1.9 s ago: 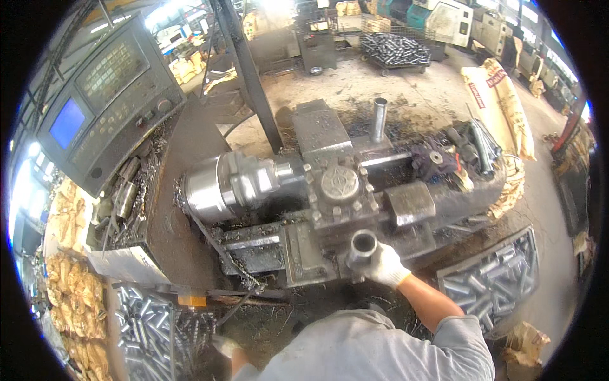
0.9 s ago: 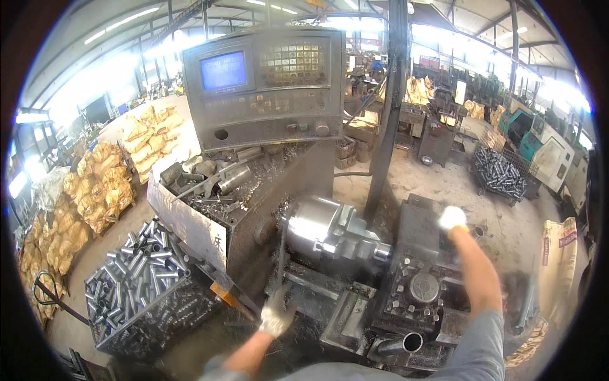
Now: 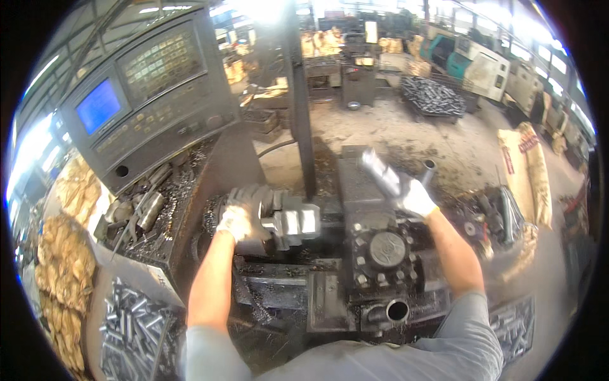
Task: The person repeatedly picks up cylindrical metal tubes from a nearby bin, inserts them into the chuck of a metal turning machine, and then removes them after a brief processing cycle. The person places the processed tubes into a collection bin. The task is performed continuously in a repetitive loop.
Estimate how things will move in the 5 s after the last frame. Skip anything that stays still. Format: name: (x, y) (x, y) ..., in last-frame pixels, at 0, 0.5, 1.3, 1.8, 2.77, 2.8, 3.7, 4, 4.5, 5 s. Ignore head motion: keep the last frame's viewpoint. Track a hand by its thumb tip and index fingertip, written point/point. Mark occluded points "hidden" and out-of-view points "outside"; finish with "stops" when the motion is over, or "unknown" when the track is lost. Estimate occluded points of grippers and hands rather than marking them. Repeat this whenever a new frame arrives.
flared steel tube: (387, 312) (387, 312) (387, 312) (386, 306) (296, 229) (307, 217) (326, 213) (327, 221) (327, 221) hidden
flared steel tube: (383, 174) (309, 300) (472, 357) hidden hidden hidden hidden hidden hidden hidden
steel split-sleeve half: (385, 177) (314, 307) (293, 312) (304, 330) (314, 237) (323, 223) hidden hidden hidden hidden
steel split-sleeve half: (389, 174) (321, 302) (332, 312) (332, 312) (313, 224) (321, 212) hidden hidden hidden hidden
left hand: (267, 233)/(264, 187) (318, 300)/(327, 291) (290, 294)/(299, 296) (301, 309)/(316, 309) (262, 280)/(256, 246) (263, 286)/(261, 257) (197, 333)/(204, 332) (190, 327)/(182, 326) (208, 155)/(186, 129) outside
right hand: (386, 202)/(394, 181) (315, 323)/(336, 296) (459, 363)/(454, 369) (370, 318)/(387, 296) (312, 259)/(318, 223) (325, 241)/(326, 210) (335, 231)/(324, 206) (367, 230)/(362, 207) (345, 336)/(336, 322) (292, 377)/(284, 371)

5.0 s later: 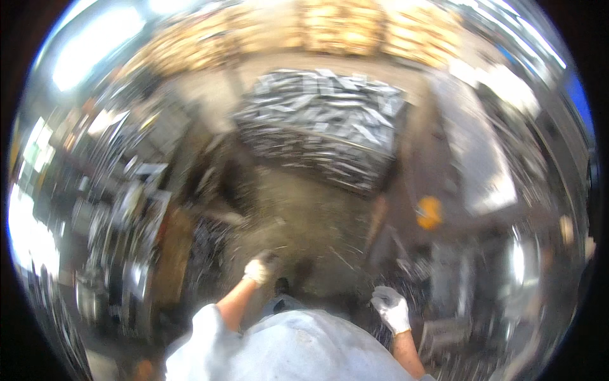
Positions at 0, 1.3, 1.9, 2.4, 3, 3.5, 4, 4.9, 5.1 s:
flared steel tube: hidden hidden (303, 104) (258, 118) (223, 261) (235, 338) (109, 281) (104, 269) (104, 269)
flared steel tube: hidden hidden hidden (321, 102) (311, 102) (193, 148) (114, 241) stops
left hand: (276, 265)/(275, 261) (230, 241)/(233, 244) (276, 127)/(266, 117) (263, 137)/(262, 142) (239, 275)/(225, 287) (257, 337)/(251, 347) (133, 277)/(124, 282) (132, 298)/(134, 308) (133, 303)/(130, 308)
right hand: (373, 299)/(377, 290) (292, 154)/(297, 151) (305, 111)/(305, 114) (322, 105)/(326, 110) (311, 103)/(316, 106) (207, 153)/(201, 145) (133, 254)/(124, 241) (88, 215)/(82, 214) (84, 229)/(82, 229)

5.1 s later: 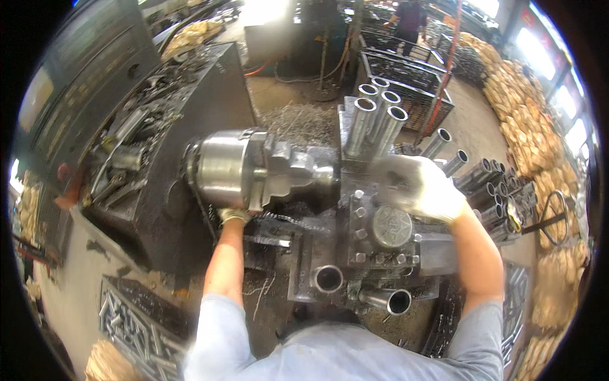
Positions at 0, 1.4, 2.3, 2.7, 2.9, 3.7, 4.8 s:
flared steel tube: (385, 300) (385, 300) (403, 322) (308, 323) (262, 312) (282, 300) (329, 174)
flared steel tube: (324, 174) (287, 307) (386, 288) (384, 291) (381, 298) stops
steel split-sleeve half: hidden (290, 315) (332, 305) (288, 319) (253, 314) (292, 308) hidden
steel split-sleeve half: hidden (301, 308) (303, 286) (303, 286) (303, 286) (307, 310) hidden
left hand: (260, 206)/(249, 196) (283, 311)/(295, 275) (348, 315)/(338, 285) (302, 313)/(292, 294) (240, 285)/(266, 286) (269, 246)/(258, 224) (237, 296)/(233, 285)
right hand: (386, 193)/(380, 172) (295, 328)/(297, 309) (387, 322)/(394, 296) (363, 302)/(375, 282) (344, 320)/(347, 305) (284, 336)/(292, 294) (341, 193)/(342, 172)

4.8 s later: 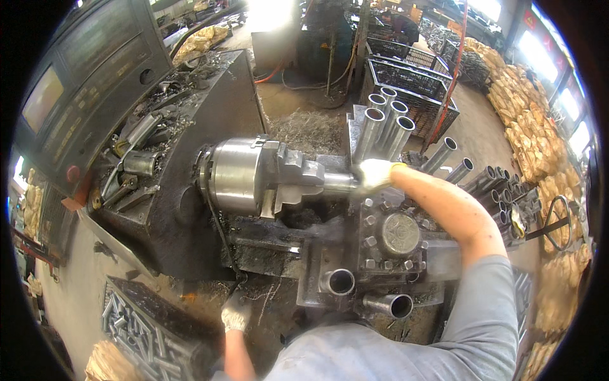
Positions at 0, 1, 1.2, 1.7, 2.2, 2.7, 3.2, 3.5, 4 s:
flared steel tube: (387, 305) (387, 305) (387, 305) (387, 305) (387, 305) (387, 305) outside outside hidden
left hand: (244, 301)/(240, 290) (183, 301)/(188, 305) (177, 294)/(190, 298) (180, 288)/(187, 290) (117, 191)/(95, 168) (157, 269)/(141, 254) outside outside outside
right hand: (349, 201)/(349, 180) (417, 184)/(411, 157) (423, 189)/(421, 166) (436, 234)/(435, 207) (455, 273)/(459, 259) (402, 315)/(417, 283) outside/(285, 380) unknown

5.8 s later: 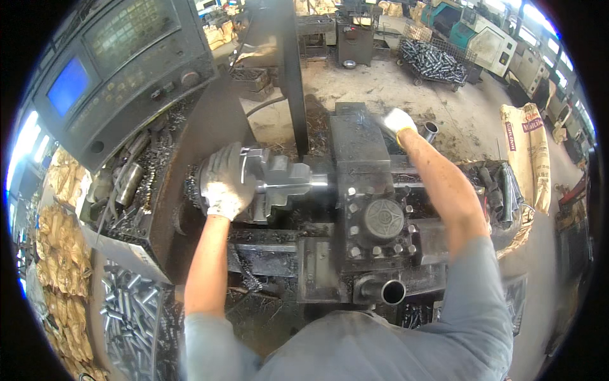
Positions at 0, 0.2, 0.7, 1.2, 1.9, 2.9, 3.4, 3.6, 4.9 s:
flared steel tube: (316, 180) (316, 180) (324, 180) (330, 225) (361, 330) hidden hidden hidden hidden
flared steel tube: (382, 291) (382, 291) (382, 291) (382, 291) (382, 291) (383, 282) (270, 282) (265, 270) (310, 175)
steel split-sleeve half: hidden hidden hidden (354, 229) (279, 286) (306, 300) (265, 277) (261, 267) hidden
steel split-sleeve half: hidden hidden hidden (367, 209) (319, 273) (319, 273) (323, 248) (297, 257) hidden
left hand: (249, 176)/(239, 142) (245, 176)/(236, 147) (246, 177)/(236, 148) (294, 233)/(277, 196) (271, 268)/(290, 268) (304, 276)/(318, 278) (252, 248)/(275, 253) (240, 239)/(267, 232) (190, 302)/(196, 298)
right hand: (360, 126)/(362, 124) (330, 176)/(332, 161) (340, 196)/(344, 177) (347, 247)/(366, 198) (359, 352)/(365, 347) (363, 297)/(388, 270) (317, 273)/(329, 261) (295, 271)/(309, 253) (325, 190)/(316, 163)

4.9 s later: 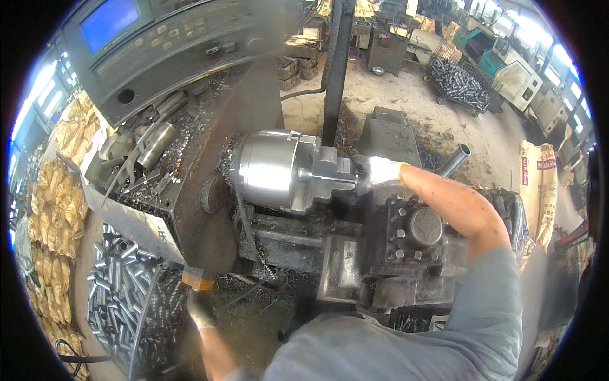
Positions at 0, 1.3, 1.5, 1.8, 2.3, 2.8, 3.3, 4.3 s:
left hand: (191, 288)/(198, 285) (255, 338)/(250, 335) outside outside outside outside (183, 380)/outside outside
right hand: (360, 195)/(353, 166) (309, 332)/(300, 322) (270, 361)/(263, 354) outside outside (158, 344)/(156, 339) (107, 284)/(112, 282) (128, 380)/(123, 378)

